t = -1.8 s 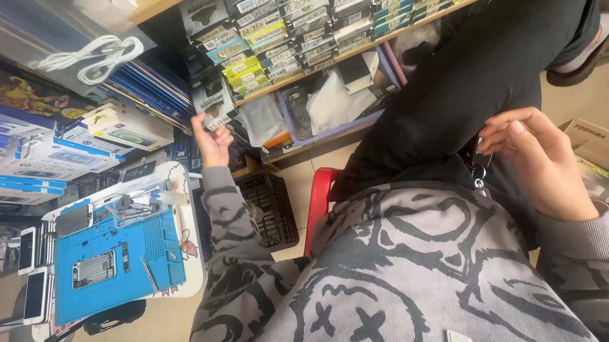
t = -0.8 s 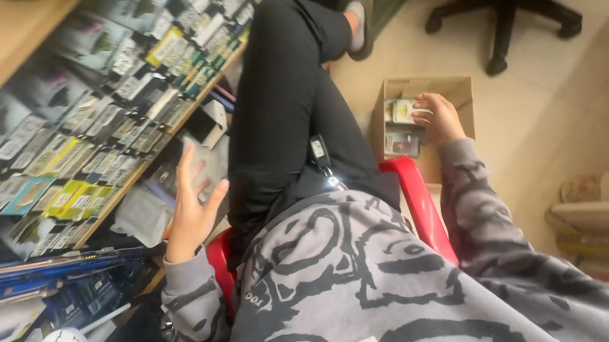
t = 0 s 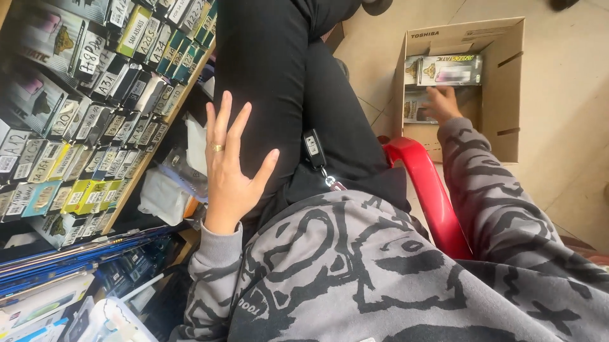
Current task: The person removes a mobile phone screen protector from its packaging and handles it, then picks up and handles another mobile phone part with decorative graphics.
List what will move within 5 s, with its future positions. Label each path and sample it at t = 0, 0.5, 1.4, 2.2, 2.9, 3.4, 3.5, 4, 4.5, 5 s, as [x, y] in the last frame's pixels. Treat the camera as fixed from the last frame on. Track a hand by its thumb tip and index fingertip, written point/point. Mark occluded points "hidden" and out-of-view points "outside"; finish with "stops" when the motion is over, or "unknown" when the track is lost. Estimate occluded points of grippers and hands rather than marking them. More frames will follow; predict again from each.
Anti-Static screen protector box: [449, 70] [449, 70] [470, 11] [240, 119] [232, 129] [129, 191] [88, 215] hidden hidden hidden
left hand: [276, 150]/[251, 106] [281, 151]/[256, 106] [258, 151]/[244, 114] [227, 164]/[225, 149] [224, 160]/[228, 157] [212, 161]/[225, 131] [210, 155]/[232, 131] [220, 161]/[254, 137] [237, 164]/[266, 151] [229, 155]/[270, 140]
right hand: [427, 87]/[436, 86] [439, 75]/[438, 78] [450, 41]/[489, 8] [272, 136]/[279, 102] [272, 126]/[282, 83] [247, 156]/[249, 102] [232, 168]/[234, 119] [175, 214]/[170, 99] [159, 252]/[153, 146] [166, 184]/[141, 115]

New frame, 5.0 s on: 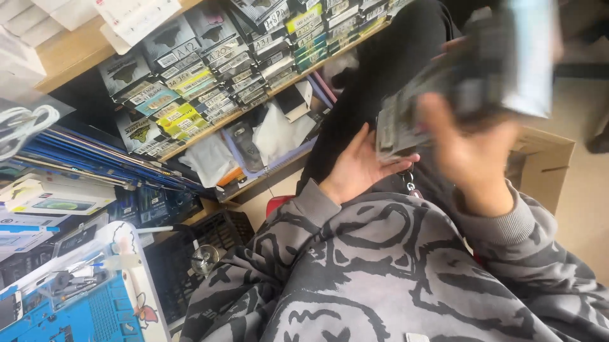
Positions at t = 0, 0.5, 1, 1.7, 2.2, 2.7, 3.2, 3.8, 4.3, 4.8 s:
Anti-Static screen protector box: [466, 84] [533, 80] outside [510, 207] [521, 211] [512, 217] [518, 214] hidden hidden hidden
stack of white-sleeved screen protectors: hidden [388, 120] [374, 121] [357, 144] [379, 176] [401, 192] [381, 170] [380, 172] [375, 171] [381, 180]
single white paper sleeve: hidden hidden hidden hidden hidden hidden hidden [382, 168] [417, 141] [411, 132]
black screen protector with gold graphic: hidden hidden hidden hidden hidden hidden hidden [382, 165] [418, 138] [413, 129]
left hand: [368, 124]/[404, 127] [369, 126]/[376, 111] [333, 114]/[338, 99] [331, 101]/[343, 107] [372, 137]/[397, 145] [404, 195]/[431, 191] [384, 155]/[405, 150] [382, 162]/[385, 142] [373, 144]/[377, 143] [369, 138]/[366, 110]
right hand: [428, 94]/[475, 41] outside/[546, 24] [588, 117]/[582, 114] [487, 217]/[494, 218] [510, 216]/[518, 215] [513, 222]/[523, 213] [523, 159]/[525, 158] [391, 124]/[398, 116] [449, 90]/[445, 95] [459, 92]/[462, 94]

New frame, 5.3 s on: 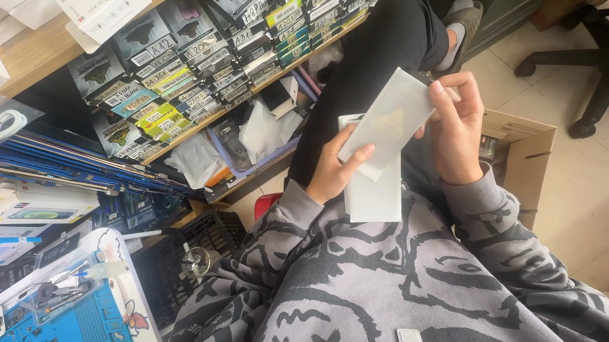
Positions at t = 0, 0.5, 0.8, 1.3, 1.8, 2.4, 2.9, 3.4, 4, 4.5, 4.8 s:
single white paper sleeve: [389, 123] [389, 132] [386, 131] [376, 146] [369, 143] [368, 143] [369, 146] [370, 146] [368, 144] [368, 144] [357, 139]
black screen protector with gold graphic: [393, 120] [428, 90] [442, 81] [410, 96] [392, 93] [390, 94] [397, 97] [397, 96] [393, 92] [389, 94] [380, 84]
left hand: [375, 150]/[376, 129] [372, 147]/[379, 139] [370, 144]/[376, 137] [365, 142]/[376, 134] [360, 133]/[367, 137] [359, 136]/[363, 137] [364, 136]/[370, 135] [362, 132]/[369, 139] [357, 136]/[365, 131] [360, 138]/[364, 137] [348, 131]/[357, 129]
right hand: [436, 86]/[434, 86] [465, 73]/[460, 88] [468, 67]/[472, 94] [436, 83]/[432, 95] [408, 103]/[401, 66] [415, 99]/[435, 47] [399, 115]/[385, 81] [382, 136]/[361, 111] [382, 146]/[359, 123] [413, 100]/[422, 53] [382, 142]/[356, 132]

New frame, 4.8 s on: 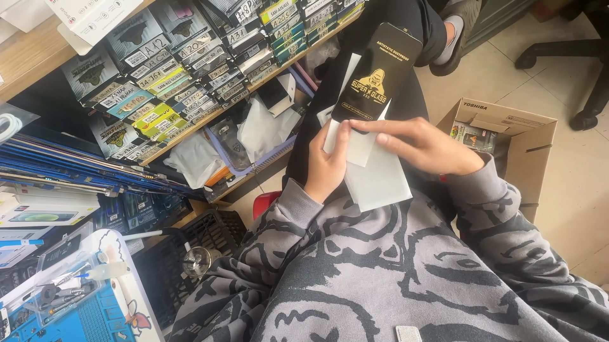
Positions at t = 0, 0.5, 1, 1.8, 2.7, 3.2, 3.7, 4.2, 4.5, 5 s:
single white paper sleeve: [354, 136] [358, 137] [360, 137] [366, 141] [368, 143] [366, 141] [360, 136] [360, 137] [362, 138] [367, 142]
black screen protector with gold graphic: [377, 79] [378, 82] [382, 82] [393, 91] [397, 94] [391, 88] [381, 81] [382, 82] [385, 85] [392, 92]
left hand: [345, 128]/[354, 125] [348, 127]/[357, 125] [351, 129]/[358, 126] [357, 135]/[364, 127] [361, 138]/[365, 134] [357, 131]/[363, 122] [348, 128]/[356, 120] [349, 130]/[358, 125] [353, 132]/[358, 128] [358, 134]/[365, 123]
right hand: [379, 138]/[353, 128] [391, 116]/[373, 89] [409, 105]/[387, 80] [399, 108]/[386, 77] [414, 93]/[410, 54] [380, 133]/[357, 119] [382, 132]/[361, 109] [409, 101]/[395, 64] [402, 103]/[408, 55] [408, 101]/[405, 58]

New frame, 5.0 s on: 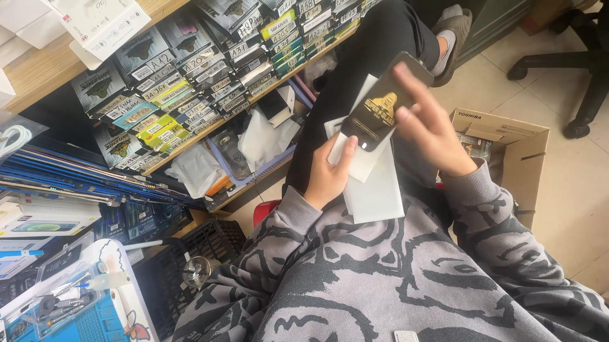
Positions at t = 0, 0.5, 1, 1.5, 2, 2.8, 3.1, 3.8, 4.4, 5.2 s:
black screen protector with gold graphic: [386, 103] [388, 104] [387, 106] [389, 104] [384, 104] [381, 98] [382, 101] [376, 94] [385, 100] [391, 108]
left hand: [354, 143]/[361, 133] [355, 139]/[362, 137] [358, 145]/[362, 143] [356, 141]/[361, 133] [356, 143]/[361, 140] [352, 141]/[357, 136] [354, 141]/[360, 138] [346, 137]/[355, 137] [354, 140]/[361, 140] [359, 147]/[362, 149]
right hand: [402, 111]/[398, 71] [371, 149]/[349, 126] [398, 105]/[415, 57] [371, 156]/[345, 135] [410, 106]/[417, 56] [386, 130]/[366, 107] [412, 102]/[420, 53] [388, 127]/[362, 116] [378, 139]/[358, 112] [403, 107]/[402, 67]

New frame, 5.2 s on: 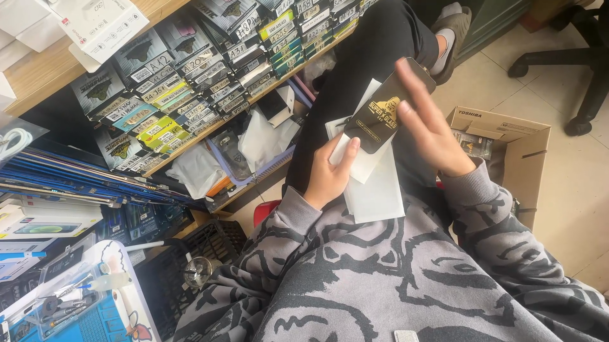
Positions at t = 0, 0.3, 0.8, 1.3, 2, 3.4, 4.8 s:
single white paper sleeve: [365, 152] [363, 152] [365, 152] [362, 150] [359, 148] [365, 147] [370, 170]
black screen protector with gold graphic: [389, 106] [390, 104] [387, 105] [386, 102] [381, 99] [390, 100] [409, 87]
left hand: [358, 146]/[361, 148] [354, 139]/[362, 140] [356, 142]/[361, 147] [352, 140]/[358, 132] [350, 139]/[358, 133] [343, 137]/[355, 139] [357, 142]/[362, 140]
right hand: [401, 105]/[399, 65] [367, 147]/[344, 127] [403, 104]/[409, 55] [372, 150]/[348, 133] [393, 117]/[386, 76] [406, 102]/[409, 76] [422, 87]/[431, 66]

